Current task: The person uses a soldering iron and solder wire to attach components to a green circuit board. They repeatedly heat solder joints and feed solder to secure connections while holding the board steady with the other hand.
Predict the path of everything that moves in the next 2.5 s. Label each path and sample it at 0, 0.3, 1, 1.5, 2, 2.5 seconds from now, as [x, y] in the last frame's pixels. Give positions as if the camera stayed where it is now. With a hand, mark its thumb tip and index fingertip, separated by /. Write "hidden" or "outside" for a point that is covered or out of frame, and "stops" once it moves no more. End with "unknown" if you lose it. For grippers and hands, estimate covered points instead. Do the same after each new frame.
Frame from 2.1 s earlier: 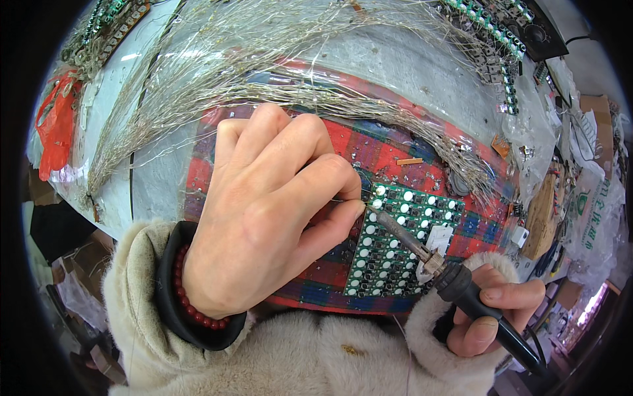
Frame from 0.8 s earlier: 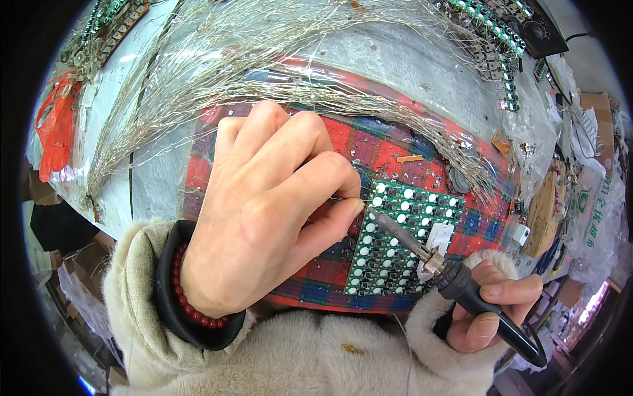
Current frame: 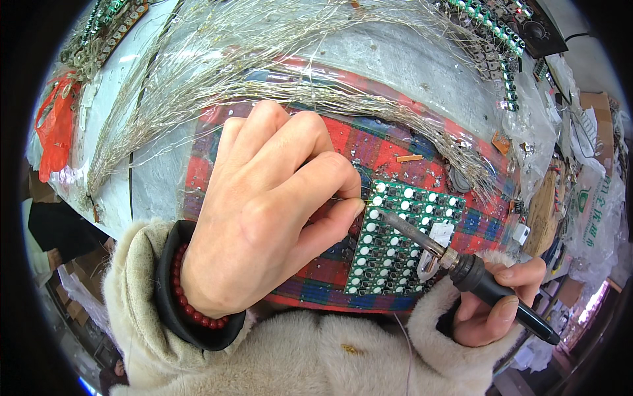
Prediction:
black-handled soldering iron: [467, 272] [468, 274] [465, 275] [463, 276] [462, 277] [455, 279]
right hand: [514, 309]/[503, 269] [514, 310]/[508, 270] [509, 315]/[501, 280] [504, 318]/[507, 282] [502, 324]/[506, 282] [489, 331]/[503, 284]

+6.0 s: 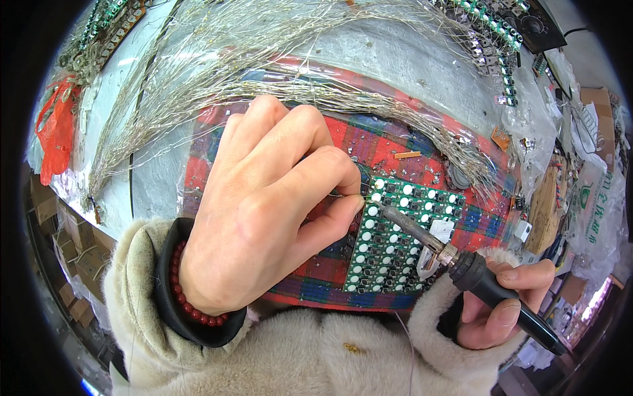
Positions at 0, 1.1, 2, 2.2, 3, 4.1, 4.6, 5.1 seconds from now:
black-handled soldering iron: [468, 271] [459, 273] [462, 267] [466, 261] [477, 272] [456, 197] [513, 201] [534, 209]
thin silver wire strand: hidden [363, 199] [362, 199] [362, 198] [362, 197] [400, 265] [397, 255] [396, 256]
right hand: [518, 311]/[507, 273] [499, 318]/[501, 274] [511, 305]/[503, 260] [523, 287]/[500, 256] [523, 305]/[514, 272] [397, 276]/[459, 237] [419, 269]/[491, 264] [449, 280]/[489, 280]

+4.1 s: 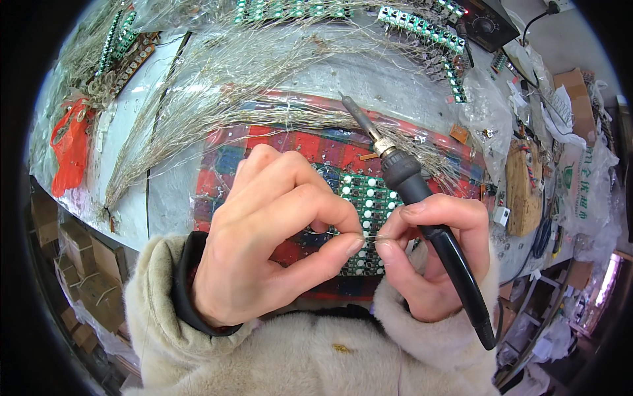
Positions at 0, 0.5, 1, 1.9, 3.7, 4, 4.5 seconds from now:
black-handled soldering iron: [405, 178] [452, 171] [470, 172] [466, 219] [429, 250] stops
thin silver wire strand: [368, 239] [364, 231] [363, 232] [329, 201] [335, 191] stops
left hand: [334, 244]/[338, 229] [336, 244]/[335, 231] [343, 245]/[335, 234] [302, 207]/[303, 201] [308, 200]/[313, 186] unknown
right hand: [371, 253]/[408, 206] [387, 244]/[435, 219] [411, 246]/[439, 235] [485, 290]/[485, 248] [466, 287]/[488, 257] [468, 287]/[488, 255] [461, 286]/[486, 254]

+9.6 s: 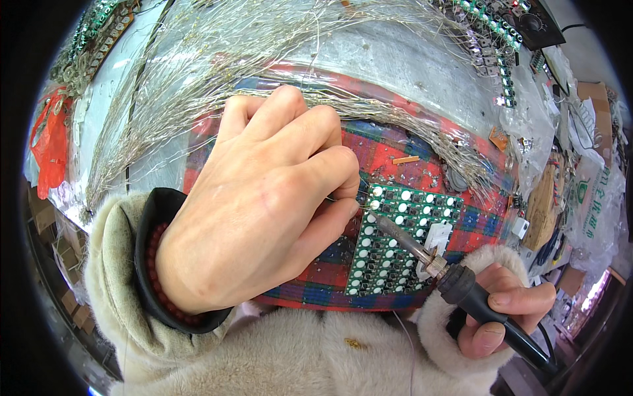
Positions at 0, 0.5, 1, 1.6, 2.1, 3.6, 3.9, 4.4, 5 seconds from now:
black-handled soldering iron: [457, 284] [461, 285] [464, 281] [459, 280] [455, 279] [491, 311] [488, 331] [488, 314] [471, 278]
right hand: [488, 340]/[510, 292] [493, 340]/[514, 294] [494, 340]/[516, 291] [486, 344]/[514, 292] [479, 341]/[508, 294] [470, 325]/[498, 306] [485, 340]/[492, 319] [502, 360]/[505, 311] [498, 333]/[508, 287]

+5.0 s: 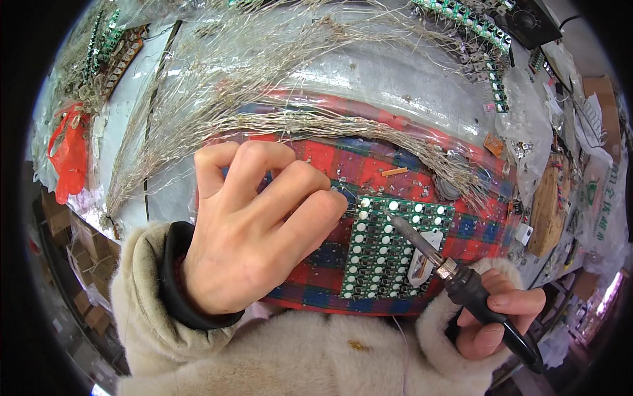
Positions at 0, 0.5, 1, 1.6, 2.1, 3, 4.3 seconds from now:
black-handled soldering iron: [464, 285] [456, 287] [453, 288] [473, 233] [448, 211] hidden [491, 261]
thin silver wire strand: [349, 205] [353, 206] [354, 206] [368, 253] [392, 277] [400, 288] [338, 233]
left hand: [313, 225]/[324, 207] [313, 227]/[327, 205] [315, 228]/[327, 207] [328, 256]/[345, 241] [347, 274]/[369, 270] [372, 298]/[372, 281] [309, 242]/[305, 234]
right hand: [488, 341]/[504, 295] [477, 344]/[498, 297] [473, 348]/[496, 299] [409, 312]/[448, 294] [384, 291]/[447, 265] unknown

